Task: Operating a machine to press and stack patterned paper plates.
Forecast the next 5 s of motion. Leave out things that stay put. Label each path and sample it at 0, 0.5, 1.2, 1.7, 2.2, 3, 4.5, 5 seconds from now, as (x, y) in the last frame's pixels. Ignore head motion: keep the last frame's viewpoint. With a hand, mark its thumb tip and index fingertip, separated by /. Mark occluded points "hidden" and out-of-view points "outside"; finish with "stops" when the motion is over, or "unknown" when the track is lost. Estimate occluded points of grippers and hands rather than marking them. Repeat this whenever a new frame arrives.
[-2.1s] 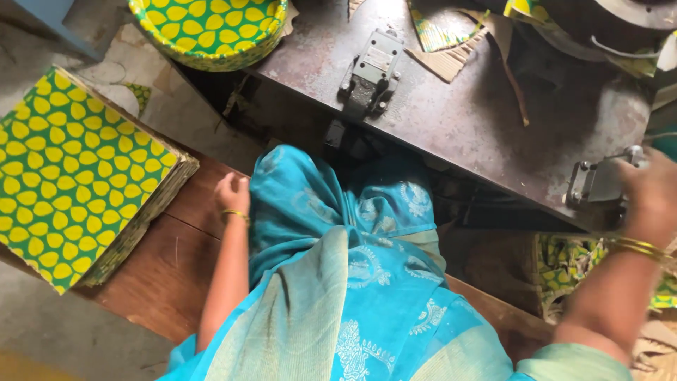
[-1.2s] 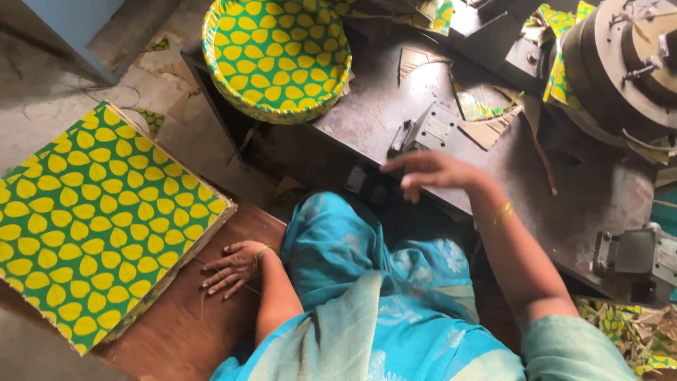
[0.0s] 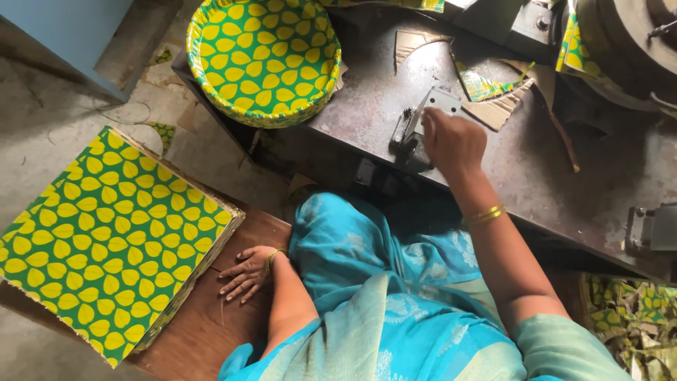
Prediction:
black valve lever: (432, 146) (446, 137) (451, 137) (453, 132) (456, 132) (469, 129) stops
leaf-patterned paper plate: hidden hidden hidden hidden hidden outside (256, 53) (263, 66)
left hand: (235, 254)/(215, 276) (238, 256)/(218, 278) (238, 256)/(218, 278) (241, 257)/(223, 278) (241, 257)/(224, 278) (241, 253)/(224, 275) (250, 249)/(233, 271) (260, 244)/(238, 257)
right hand: (423, 117)/(425, 115) (434, 87)/(445, 85) (435, 89)/(445, 88) (436, 87)/(446, 86) (439, 87)/(448, 86) (405, 8)/outside (301, 118)/(295, 80) (280, 114)/(282, 73)

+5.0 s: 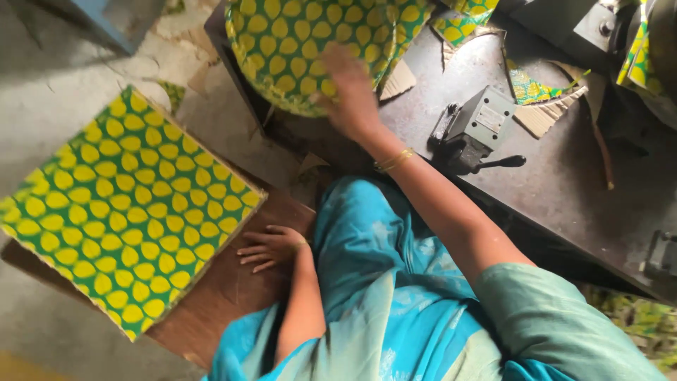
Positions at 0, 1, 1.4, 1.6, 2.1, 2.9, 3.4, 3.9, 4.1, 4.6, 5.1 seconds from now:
black valve lever: (505, 162) (505, 162) (505, 162) (505, 162) (505, 162) (505, 162) (505, 162) (505, 162) (489, 144) (465, 157) (459, 151)
leaf-patterned paper plate: (312, 44) (344, 32) (348, 10) stops
leaf-patterned paper sheet: (129, 210) (129, 210) (129, 210) (150, 181) (175, 162) outside outside outside stops
patterned paper offcut: (465, 16) (511, 23) (536, 27) hidden hidden hidden hidden hidden hidden hidden hidden
left hand: (266, 227)/(242, 237) (362, 71)/(343, 36) (291, 150)/(246, 119) (263, 213)/(223, 186) (203, 226)/(208, 211) (315, 180)/(304, 169) (314, 189)/(310, 179) (312, 187)/(309, 182) (315, 186)/(311, 183) (314, 187)/(313, 178) (312, 201)/(309, 185)

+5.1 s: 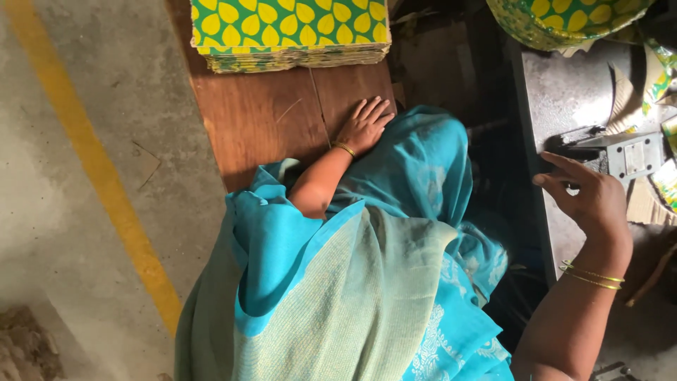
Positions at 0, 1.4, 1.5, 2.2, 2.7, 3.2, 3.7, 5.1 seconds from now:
black valve lever: (559, 176) (566, 177) (566, 177) (587, 195) (608, 205) (632, 215) stops
left hand: (384, 130)/(393, 114) (374, 131)/(385, 111) (378, 135)/(387, 112) (376, 127)/(390, 113) (368, 102)/(387, 93) (360, 93)/(350, 74) (348, 95)/(336, 73) (350, 115)/(341, 82)
right hand: (535, 181)/(549, 155) (546, 181)/(557, 154) (546, 181)/(557, 154) (568, 196)/(575, 173) (628, 191)/(648, 167) unknown

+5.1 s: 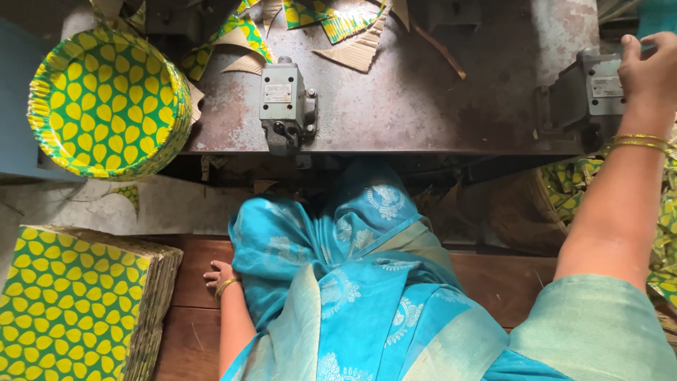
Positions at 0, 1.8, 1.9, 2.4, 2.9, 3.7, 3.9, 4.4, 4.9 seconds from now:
black valve lever: (647, 53) (646, 145) stops
leaf-patterned paper sheet: (70, 309) (70, 309) (70, 309) (70, 309) (70, 309) (70, 309) (70, 309) (30, 352) outside
left hand: (236, 259)/(209, 260) (238, 264)/(211, 266) (234, 264)/(210, 266) (234, 266)/(208, 268) (237, 266)/(209, 267) (254, 260)/(237, 252) (197, 276)/(190, 268) (152, 275)/(133, 269) (78, 373)/(79, 365)

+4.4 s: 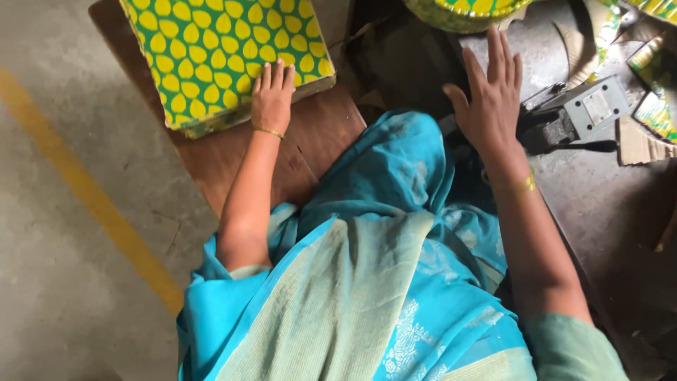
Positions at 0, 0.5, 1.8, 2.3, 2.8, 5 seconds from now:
leaf-patterned paper sheet: (227, 44) (454, 111) hidden hidden hidden hidden
left hand: (293, 86)/(290, 64) (384, 177)/(396, 174) (400, 202)/(405, 182) (400, 202)/(403, 183) (405, 198)/(411, 179) (392, 199)/(397, 180)
right hand: (443, 88)/(467, 52) (539, 209)/(608, 190) unknown

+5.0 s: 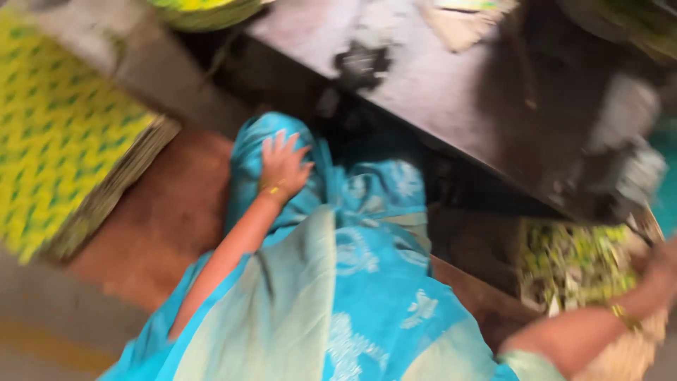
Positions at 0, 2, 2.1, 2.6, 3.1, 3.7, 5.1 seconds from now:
black valve lever: (353, 81) (353, 81) (353, 81) (390, 74) (396, 72) (404, 64) (395, 63)
left hand: (310, 165)/(307, 146) (305, 162)/(303, 144) (283, 144)/(275, 129) (191, 164)/(159, 183) (182, 164)/(163, 186) (185, 165)/(167, 187) (189, 164)/(173, 187)

